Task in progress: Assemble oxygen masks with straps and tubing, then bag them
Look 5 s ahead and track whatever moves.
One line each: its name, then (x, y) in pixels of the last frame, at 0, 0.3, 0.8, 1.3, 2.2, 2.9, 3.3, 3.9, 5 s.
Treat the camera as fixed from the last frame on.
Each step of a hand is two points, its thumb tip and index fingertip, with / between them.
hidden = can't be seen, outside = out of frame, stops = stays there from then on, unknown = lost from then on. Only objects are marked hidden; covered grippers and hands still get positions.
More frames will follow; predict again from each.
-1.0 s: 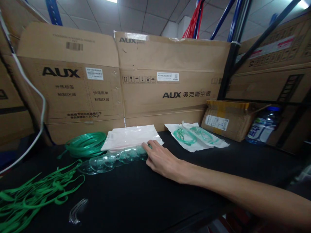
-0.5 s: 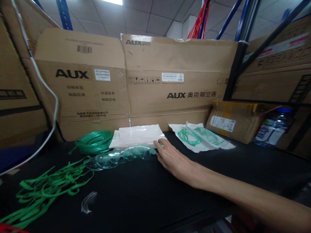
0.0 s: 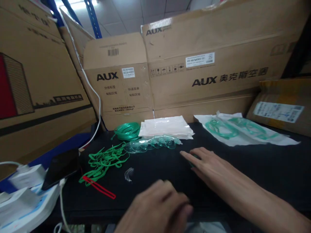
clear green oxygen mask: (192, 166) (192, 165) (197, 161) (198, 160) (184, 169) (184, 178) (186, 177) (190, 177) hidden
metal nose clip strip: hidden hidden hidden (138, 169) hidden (166, 171) (169, 172) (175, 172) hidden
left hand: (186, 214)/(191, 208) (133, 166)/(133, 163) (134, 165)/(134, 168) (141, 160)/(138, 166) (162, 171)/(163, 179) (172, 179)/(173, 170) (173, 178)/(172, 167) (175, 179)/(180, 168) unknown
right hand: (197, 167)/(180, 154) (180, 170)/(173, 157) (195, 164)/(187, 149) (201, 165)/(191, 149) (189, 174)/(180, 160) (186, 186)/(176, 173) (186, 185)/(178, 174) (190, 186)/(175, 170) unknown

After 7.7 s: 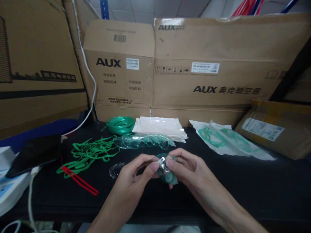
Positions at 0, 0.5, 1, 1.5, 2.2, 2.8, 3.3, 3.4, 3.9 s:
clear green oxygen mask: (167, 171) (171, 175) (175, 177) (177, 180) (184, 187) (184, 187) (183, 193) (184, 193) (184, 201)
metal nose clip strip: (161, 162) (166, 168) (168, 170) (172, 175) (179, 180) (182, 182) (180, 186) (181, 187) (182, 197)
left hand: (161, 163)/(164, 167) (165, 169)/(169, 171) (165, 175)/(172, 176) (166, 179)/(172, 184) unknown
right hand: (167, 162)/(166, 164) (168, 168)/(167, 170) (169, 172)/(167, 170) (176, 177)/(172, 177) (186, 185)/(178, 180) (193, 180)/(185, 175) (196, 184)/(184, 185) (193, 182)/(184, 185) (194, 193)/(187, 195)

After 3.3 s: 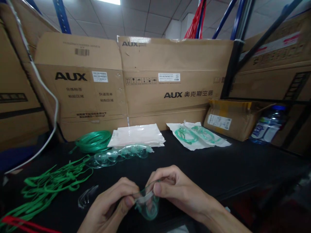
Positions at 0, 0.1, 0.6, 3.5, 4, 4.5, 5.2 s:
clear green oxygen mask: (148, 204) (149, 203) (147, 212) (145, 196) (141, 204) (140, 199) (144, 186)
metal nose clip strip: (145, 197) (146, 198) (146, 208) hidden hidden (140, 199) hidden
left hand: (136, 197)/(143, 211) (135, 196)/(143, 207) (139, 209)/(146, 218) (141, 208)/(148, 215) (139, 208)/(144, 220) (127, 190)/(132, 183) (48, 174)/(54, 173)
right hand: (153, 192)/(148, 195) (152, 190)/(148, 195) (153, 201)/(150, 205) unknown

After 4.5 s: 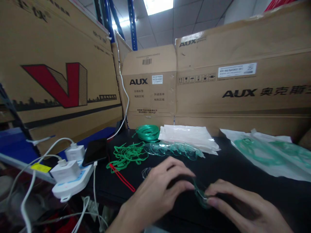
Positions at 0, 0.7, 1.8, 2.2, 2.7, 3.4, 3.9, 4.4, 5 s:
clear green oxygen mask: (202, 196) (205, 186) (215, 188) (247, 194) (251, 200) (241, 173) (233, 179) (236, 181) (236, 181)
metal nose clip strip: (202, 196) hidden hidden hidden hidden (239, 161) (228, 165) (232, 165) (233, 166)
green elastic strap: hidden (127, 150) (186, 145) (203, 182) (209, 184) (216, 180) (212, 179) (212, 181) (210, 182)
left hand: (188, 181)/(191, 177) (126, 145)/(128, 146) (188, 96)/(193, 95) (193, 161)/(197, 161) outside/(218, 219) (214, 175)/(214, 176) (216, 176)/(215, 179) (217, 177)/(214, 178) (219, 175)/(215, 177)

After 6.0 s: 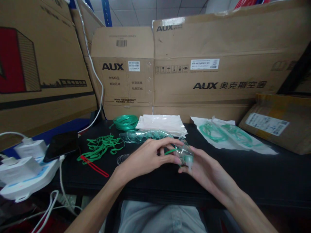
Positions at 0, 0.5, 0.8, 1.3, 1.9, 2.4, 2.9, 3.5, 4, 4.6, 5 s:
clear green oxygen mask: (184, 155) (177, 153) (175, 156) (171, 155) (173, 154) (184, 168) (186, 164) (185, 152) (183, 154) (182, 156) (174, 165)
green elastic strap: (170, 152) (170, 152) (171, 155) (175, 151) (176, 157) (171, 165) (171, 166) (168, 162) (168, 163) (169, 163) (165, 164)
left hand: (182, 160)/(185, 147) (183, 160)/(179, 149) (186, 165)/(181, 152) (177, 157)/(176, 149) (181, 160)/(177, 150) (164, 142)/(167, 142) (159, 150)/(158, 152) (173, 144)/(174, 145) (172, 144)/(174, 146) (172, 148)/(177, 150) (175, 156)/(178, 156)
right hand: (188, 146)/(177, 146) (186, 152)/(184, 148) (182, 155)/(179, 153) (190, 149)/(186, 153) (188, 146)/(182, 137) (184, 178)/(174, 157) (187, 176)/(179, 158) (185, 159)/(183, 146) (183, 161)/(181, 147) (181, 164)/(179, 146) (180, 158)/(175, 152)

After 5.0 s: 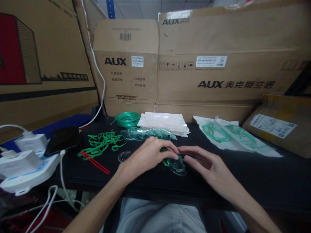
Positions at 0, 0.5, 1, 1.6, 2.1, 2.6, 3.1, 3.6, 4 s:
clear green oxygen mask: (177, 164) (178, 165) (176, 164) (167, 156) (167, 152) (179, 144) (205, 131) (180, 142) (178, 140)
green elastic strap: (168, 162) (172, 157) (175, 156) (173, 151) (176, 154) (176, 157) (177, 134) (178, 156) (174, 156)
left hand: (178, 155)/(181, 156) (186, 167)/(183, 156) (183, 163)/(182, 155) (173, 155)/(173, 149) (171, 154)/(172, 148) (184, 159)/(178, 144) (160, 143)/(159, 138) (176, 145)/(175, 134) (175, 144)/(177, 150)
right hand: (184, 157)/(178, 151) (181, 157)/(180, 160) (183, 157)/(182, 161) (192, 154)/(193, 159) (192, 153)/(190, 155) (178, 148)/(178, 136) (202, 130)/(202, 123) (178, 140)/(177, 136) (174, 141)/(175, 133)

